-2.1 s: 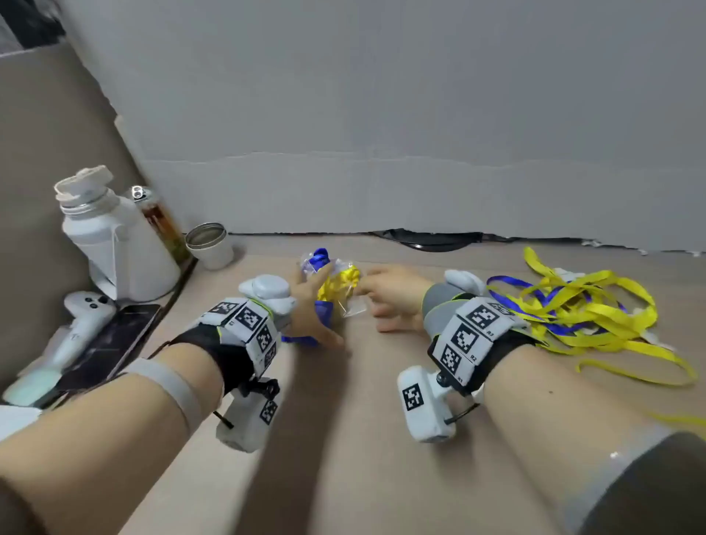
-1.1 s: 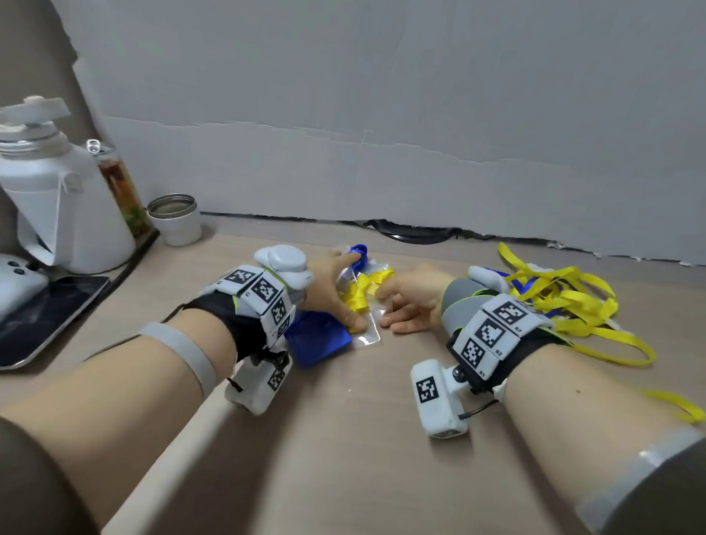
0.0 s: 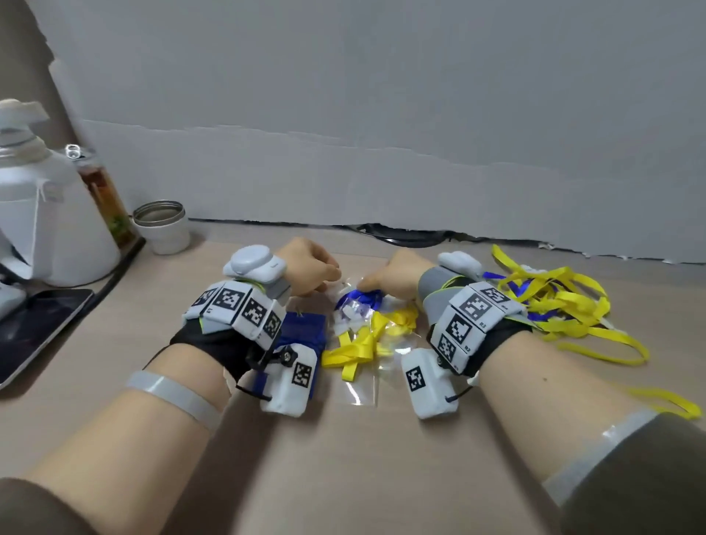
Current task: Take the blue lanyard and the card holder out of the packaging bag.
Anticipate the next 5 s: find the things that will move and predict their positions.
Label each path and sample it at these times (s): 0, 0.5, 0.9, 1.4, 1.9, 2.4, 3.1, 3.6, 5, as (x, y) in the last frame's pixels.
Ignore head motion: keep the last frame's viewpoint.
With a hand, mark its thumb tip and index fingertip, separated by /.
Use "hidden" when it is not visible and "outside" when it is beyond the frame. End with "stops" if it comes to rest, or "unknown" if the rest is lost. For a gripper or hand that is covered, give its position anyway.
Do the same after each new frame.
blue lanyard: (360, 300) (371, 264) (376, 237) (369, 229) (360, 226) (381, 222) (381, 250) (394, 264) (390, 291)
transparent card holder: (353, 296) (371, 253) (376, 234) (369, 224) (357, 221) (377, 212) (337, 212) (393, 246) (331, 235)
left hand: (339, 274)/(338, 275) (358, 246)/(338, 238) (382, 262)/(377, 220) (353, 242)/(368, 206) (342, 233)/(350, 221) (343, 246)/(369, 207) (316, 224)/(333, 203) (365, 259)/(361, 213) (358, 240)/(343, 215)
right hand: (355, 285)/(379, 286) (385, 245)/(386, 245) (399, 226)/(404, 226) (397, 237)/(392, 210) (383, 240)/(379, 228) (415, 226)/(408, 220) (380, 230)/(381, 235) (395, 251)/(387, 249) (372, 250)/(364, 257)

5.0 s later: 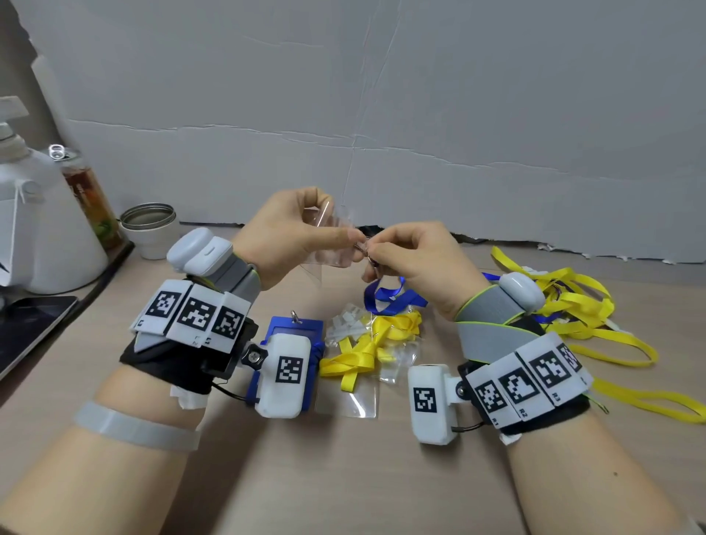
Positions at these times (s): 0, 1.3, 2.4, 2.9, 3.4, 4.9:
blue lanyard: (393, 293) (405, 292) (399, 293) (413, 290) (444, 300) (441, 311)
transparent card holder: (330, 235) (329, 252) (331, 250) (330, 229) (341, 344) (362, 440)
left hand: (359, 240)/(342, 214) (349, 244)/(357, 238) (351, 240)/(357, 237) (333, 205)/(336, 215) (352, 310)/(358, 321) (407, 211)/(413, 228)
right hand: (373, 250)/(365, 258) (379, 245)/(382, 250) (383, 246)/(383, 248) (403, 217)/(403, 222) (422, 220)/(418, 204) (407, 228)/(427, 216)

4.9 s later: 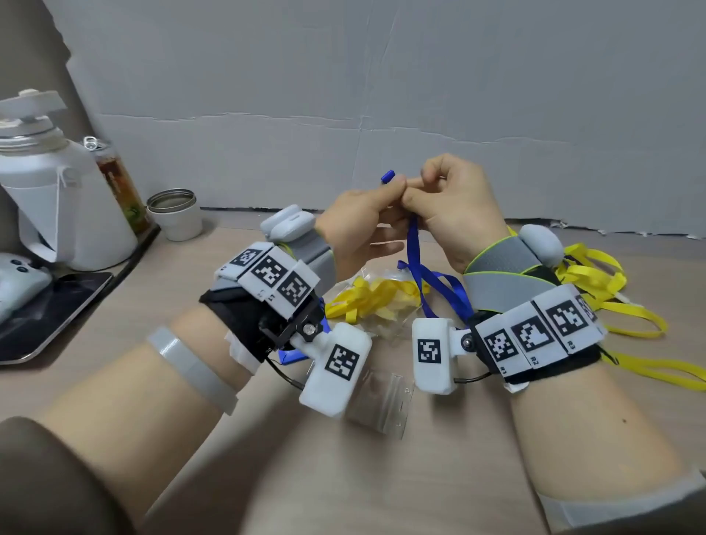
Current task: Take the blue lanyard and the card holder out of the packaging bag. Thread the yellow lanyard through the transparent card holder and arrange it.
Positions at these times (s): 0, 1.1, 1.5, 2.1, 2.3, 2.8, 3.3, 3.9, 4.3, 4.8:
blue lanyard: (425, 265) (304, 164) (299, 186) (272, 203) (249, 226) (231, 220) (224, 256) (170, 249) stops
yellow lanyard: (353, 300) (353, 300) (353, 300) (353, 300) (353, 300) (353, 300) (353, 300) (351, 226) (355, 225) (346, 214)
left hand: (406, 183)/(413, 201) (319, 155)/(336, 164) (333, 159)/(358, 170) (340, 178)/(334, 198) (297, 167)/(299, 190) (244, 225)/(229, 232) (249, 246)/(232, 257) (365, 256)/(369, 223) (355, 247)/(365, 226) (345, 224)/(350, 228)
right hand: (406, 201)/(424, 187) (377, 148)/(370, 151) (326, 133)/(324, 131) (328, 147)/(327, 149) (328, 179)/(330, 191) (335, 272)/(350, 261) (353, 268)/(359, 268) (384, 207)/(391, 204) (393, 211)/(404, 200) (367, 224)/(373, 225)

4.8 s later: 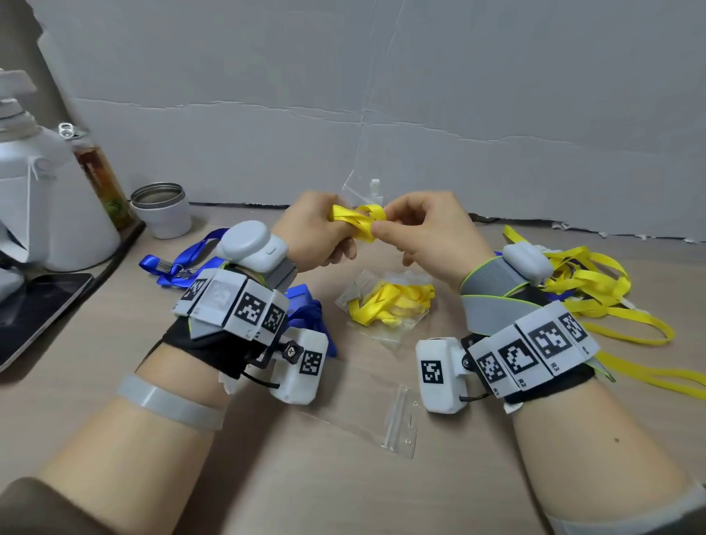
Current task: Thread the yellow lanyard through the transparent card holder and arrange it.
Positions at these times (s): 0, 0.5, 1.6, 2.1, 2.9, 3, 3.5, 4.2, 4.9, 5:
yellow lanyard: (357, 218) (387, 228) (390, 240) (410, 224) (430, 289) (431, 289) (433, 289) (451, 293) (415, 282) (413, 283)
transparent card holder: (360, 210) (382, 249) (381, 253) (344, 202) (368, 245) (368, 246) (351, 243) (364, 248) (370, 242) (370, 243)
left hand: (348, 225)/(353, 230) (350, 261)/(381, 241) (345, 262)/(391, 241) (356, 186)/(328, 222) (381, 239)/(365, 240) (377, 239)/(364, 239) (352, 242)/(350, 238) (372, 225)/(368, 233) (358, 225)/(360, 234) (358, 226)/(362, 233)
right hand: (373, 226)/(379, 227) (411, 203)/(413, 209) (390, 231)/(397, 234) (422, 182)/(424, 200) (381, 210)/(360, 219) (385, 212)/(367, 225) (377, 243)/(375, 248) (381, 229)/(367, 221) (361, 199)/(367, 218) (365, 198)/(370, 216)

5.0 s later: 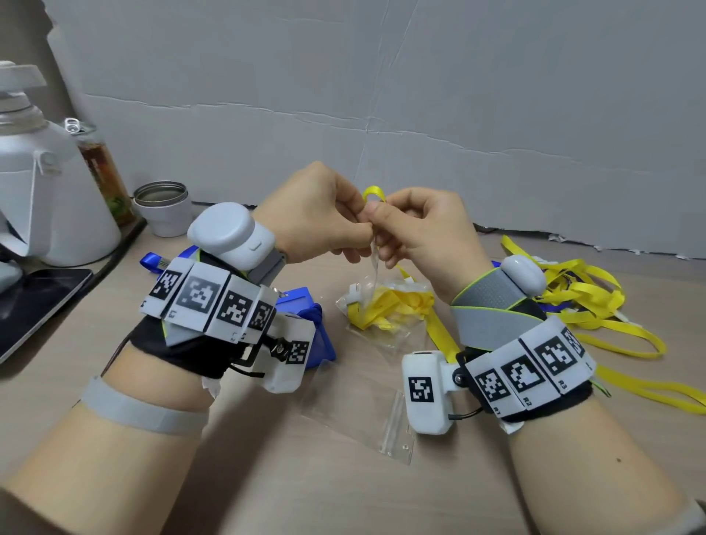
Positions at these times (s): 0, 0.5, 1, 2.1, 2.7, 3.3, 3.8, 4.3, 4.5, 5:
yellow lanyard: (417, 289) (418, 289) (426, 287) (422, 300) (419, 301) (419, 309) (431, 309) (433, 289) (432, 288) (443, 305)
transparent card holder: (374, 248) (370, 249) (386, 245) (373, 232) (385, 232) (370, 237) (369, 242) (363, 190) (368, 258) (369, 395)
left hand: (363, 232)/(367, 239) (374, 221)/(373, 227) (380, 216)/(383, 223) (368, 200)/(374, 200) (395, 201)/(403, 199) (376, 205)/(385, 201) (379, 208)/(386, 204) (338, 176)/(344, 172) (352, 252)/(354, 247) (385, 320)/(382, 319)
right hand: (371, 204)/(375, 222) (380, 215)/(375, 227) (391, 221)/(399, 227) (379, 250)/(381, 254) (382, 248)/(380, 246) (362, 259)/(369, 264) (370, 264)/(374, 268) (401, 242)/(400, 231) (423, 234)/(404, 210) (421, 234)/(406, 237)

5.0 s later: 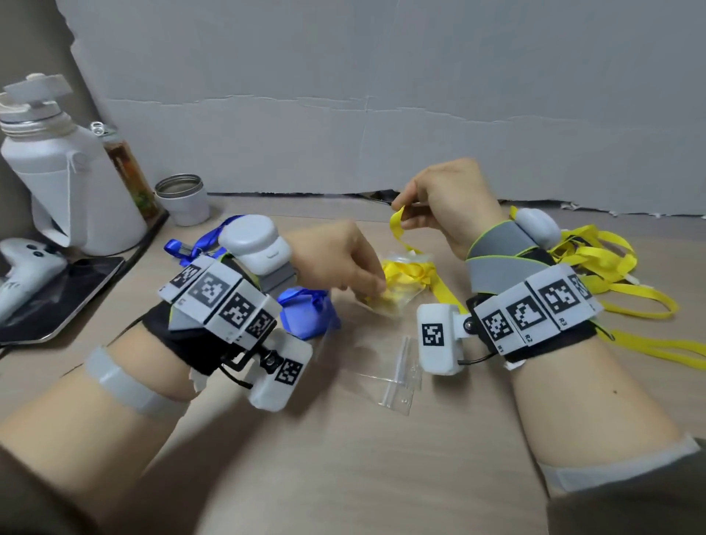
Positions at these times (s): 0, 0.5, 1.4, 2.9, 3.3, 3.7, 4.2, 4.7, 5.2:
yellow lanyard: (422, 260) (409, 189) (298, 155) (208, 237) stops
yellow lanyard wrapped around clear holder: (407, 275) (407, 275) (407, 275) (374, 246) (389, 199) (381, 200) (387, 221) (388, 216) (383, 218)
left hand: (383, 287)/(382, 287) (402, 211)/(403, 234) (264, 149)/(275, 139) (275, 210)/(258, 212) (382, 225)/(383, 193) (372, 224)/(379, 209) (378, 240)/(387, 218) (391, 242)/(381, 180) (380, 239)/(395, 209)
right hand: (416, 204)/(400, 207) (442, 147)/(440, 147) (366, 241)/(363, 235) (366, 231)/(368, 225) (398, 190)/(405, 181) (401, 179)/(414, 187) (401, 195)/(400, 194) (404, 197)/(387, 177) (401, 192)/(408, 172)

